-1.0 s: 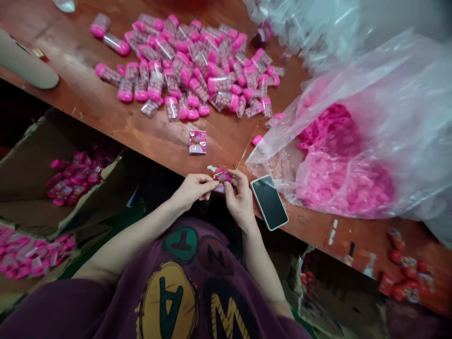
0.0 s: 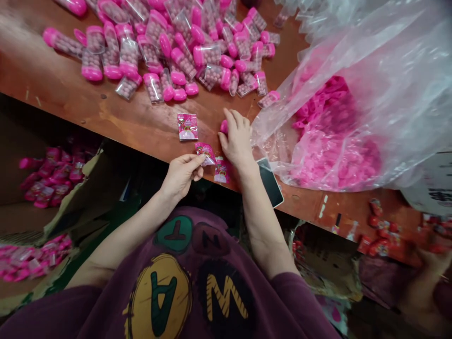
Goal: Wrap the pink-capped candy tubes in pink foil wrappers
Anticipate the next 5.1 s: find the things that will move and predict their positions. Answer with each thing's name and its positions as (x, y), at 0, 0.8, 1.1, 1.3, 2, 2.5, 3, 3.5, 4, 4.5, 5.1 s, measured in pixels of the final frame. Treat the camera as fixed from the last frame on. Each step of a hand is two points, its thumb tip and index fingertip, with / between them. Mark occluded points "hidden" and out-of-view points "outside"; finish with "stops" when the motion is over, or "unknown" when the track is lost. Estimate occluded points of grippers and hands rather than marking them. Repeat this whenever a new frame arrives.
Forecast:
pink foil wrapper: (206, 153) (206, 167) (216, 175) (212, 180) (206, 176) (209, 176) (208, 171) (210, 178) hidden hidden hidden
pink foil wrapper: (221, 170) (221, 170) (221, 170) (221, 170) (221, 170) (221, 170) (221, 170) (221, 170) (217, 170) (211, 178) (213, 163)
pink-capped candy tube: (225, 127) (238, 175) (234, 176) (228, 178) (220, 192) (219, 193) (215, 191) (212, 185) hidden hidden hidden
left hand: (209, 156)/(202, 164) (210, 164)/(203, 174) (218, 175)/(211, 185) (217, 174)/(207, 184) (209, 163)/(203, 179) (222, 178)/(214, 189) (221, 177)/(212, 193) (222, 182)/(214, 198) (105, 164)/(124, 165) (212, 176)/(211, 188) (219, 162)/(213, 174)
right hand: (224, 133)/(222, 111) (228, 171)/(229, 162) (219, 173)/(226, 163) (216, 179)/(224, 168) (219, 192)/(221, 184) (216, 196)/(217, 178) (216, 197)/(220, 177) (216, 191)/(218, 175) (211, 183)/(217, 167) (222, 188)/(210, 176) (221, 86)/(216, 67)

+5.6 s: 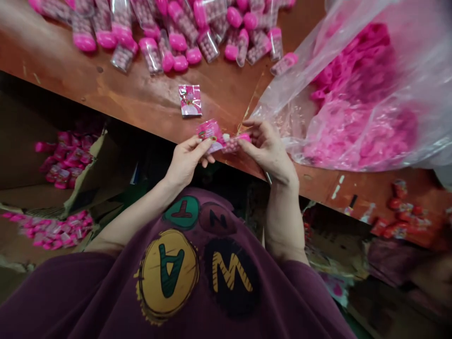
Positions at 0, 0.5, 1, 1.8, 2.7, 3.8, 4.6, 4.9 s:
pink foil wrapper: (211, 135) (226, 148) (226, 156) (216, 151) (220, 144) (207, 151) hidden hidden
pink-capped candy tube: (237, 143) (253, 159) (249, 160) (230, 162) (229, 161) (208, 155) hidden hidden
left hand: (217, 139)/(212, 150) (232, 151)/(224, 160) (233, 152)/(225, 164) (221, 139)/(215, 157) (234, 148)/(224, 162) (215, 152)/(210, 166) (188, 109)/(192, 129) (184, 113)/(190, 131)
right hand: (236, 140)/(241, 124) (251, 151)/(251, 151) (233, 155)/(238, 150) (228, 161)/(231, 153) (232, 168)/(236, 152) (207, 163)/(212, 143) (197, 112)/(193, 107) (195, 116)/(190, 108)

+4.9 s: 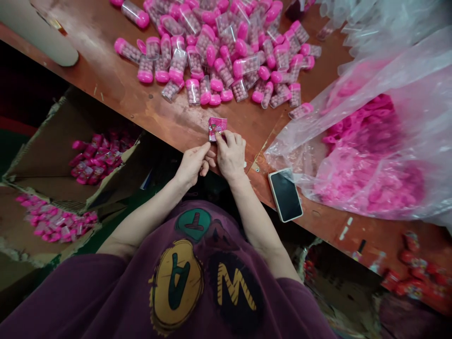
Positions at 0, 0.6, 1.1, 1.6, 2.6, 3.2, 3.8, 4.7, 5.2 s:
pink foil wrapper: (218, 127) (224, 141) (233, 148) (233, 156) (239, 173) (244, 173) (244, 179) hidden hidden
pink-capped candy tube: (267, 95) (267, 95) (267, 95) (266, 109) (246, 187) (244, 186) (242, 187) hidden hidden
pink-capped candy tube: (258, 91) (258, 91) (258, 91) (258, 91) (258, 91) (258, 91) (258, 91) (248, 101) (239, 158)
left hand: (211, 140)/(213, 155) (230, 142)/(219, 153) (246, 148)/(231, 159) (240, 148)/(227, 159) (249, 167)/(237, 181) (255, 181)/(243, 189) (258, 188)/(243, 196) (214, 149)/(216, 132) (220, 151)/(223, 146)
right hand: (218, 142)/(213, 134) (239, 151)/(236, 141) (243, 146)/(241, 141) (262, 105)/(267, 98) (252, 189)/(253, 179) unknown

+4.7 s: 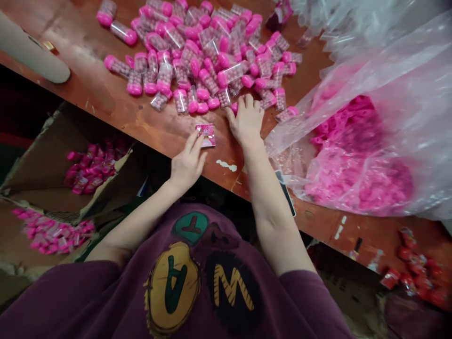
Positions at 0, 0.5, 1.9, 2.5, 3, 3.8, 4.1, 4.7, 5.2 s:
pink foil wrapper: hidden (204, 139) (233, 179) (233, 176) (235, 175) (233, 175) (233, 180) (136, 154) hidden
pink-capped candy tube: (234, 107) (228, 162) (258, 183) (238, 194) (239, 192) (235, 191) (235, 189) (139, 155) hidden
left hand: (202, 155)/(204, 138) (209, 157)/(212, 151) (238, 168)/(228, 181) (237, 166)/(226, 181) (244, 183)/(234, 189) (242, 185)/(232, 195) (244, 189)/(235, 196) (139, 156)/(145, 166) (196, 148)/(197, 160)
right hand: (226, 109)/(236, 100) (225, 160)/(227, 160) (247, 180)/(247, 180) (235, 191)/(228, 193) (231, 191)/(231, 197) (236, 192)/(237, 176) (239, 193)/(239, 176) (206, 162)/(208, 145) (207, 150)/(202, 144)

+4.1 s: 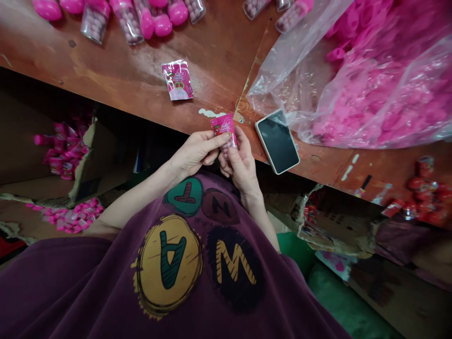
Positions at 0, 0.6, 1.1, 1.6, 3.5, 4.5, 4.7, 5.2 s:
pink foil wrapper: (223, 129) (88, 113) hidden hidden hidden hidden hidden hidden
pink foil wrapper: hidden hidden (181, 80) (188, 96) (172, 105) (211, 145) (213, 148) (208, 136)
pink-capped candy tube: (227, 139) (93, 115) hidden hidden hidden hidden hidden hidden
pink-capped candy tube: hidden hidden hidden hidden (231, 77) (236, 139) (236, 138) (227, 154)
left hand: (238, 136)/(228, 149) (93, 116)/(110, 129) (163, 88)/(174, 112) (194, 98)/(192, 120) (179, 110)/(181, 130) (221, 135)/(210, 149) (219, 131)/(211, 149) (210, 119)/(202, 142)
right hand: (231, 143)/(233, 125) (185, 111)/(184, 87) (186, 96)/(180, 91) (236, 29)/(234, 19) (214, 77)/(216, 52) (218, 138)/(224, 126) (218, 136)/(226, 125) (223, 151)/(224, 150)

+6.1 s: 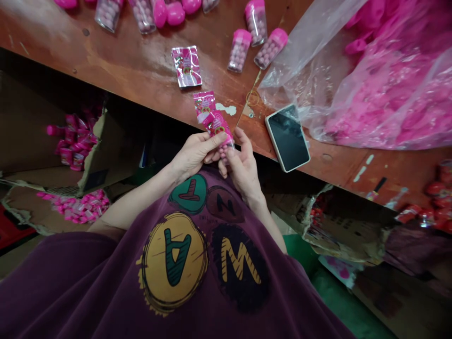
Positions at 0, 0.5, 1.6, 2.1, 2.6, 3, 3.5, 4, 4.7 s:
pink foil wrapper: (218, 126) (198, 122) hidden hidden hidden hidden hidden hidden hidden
pink foil wrapper: (205, 105) (205, 105) (198, 105) (198, 108) (214, 117) (210, 110) (212, 109) (220, 112) (58, 22)
pink-capped candy tube: (225, 145) (203, 131) hidden hidden hidden hidden hidden hidden hidden
pink-capped candy tube: (239, 51) (239, 51) (230, 68) (238, 91) (241, 115) (236, 127) (224, 137) (222, 134) (61, 22)
pink-capped candy tube: (256, 22) (256, 22) (256, 22) (256, 22) (256, 22) (256, 22) (256, 22) (256, 22) (254, 11)
left hand: (232, 126)/(220, 148) (211, 126)/(204, 150) (204, 107)/(204, 127) (206, 102)/(204, 124) (218, 111)/(212, 130) (212, 97)/(206, 122) (225, 104)/(217, 134) (231, 112)/(220, 136) (139, 57)/(164, 81)
right hand: (225, 148)/(233, 129) (205, 138)/(208, 117) (233, 84)/(220, 70) (228, 95)/(236, 71) (221, 113)/(237, 103) (233, 122)/(230, 123) (222, 128)/(221, 116) (226, 129)/(232, 116) (251, 14)/(248, 20)

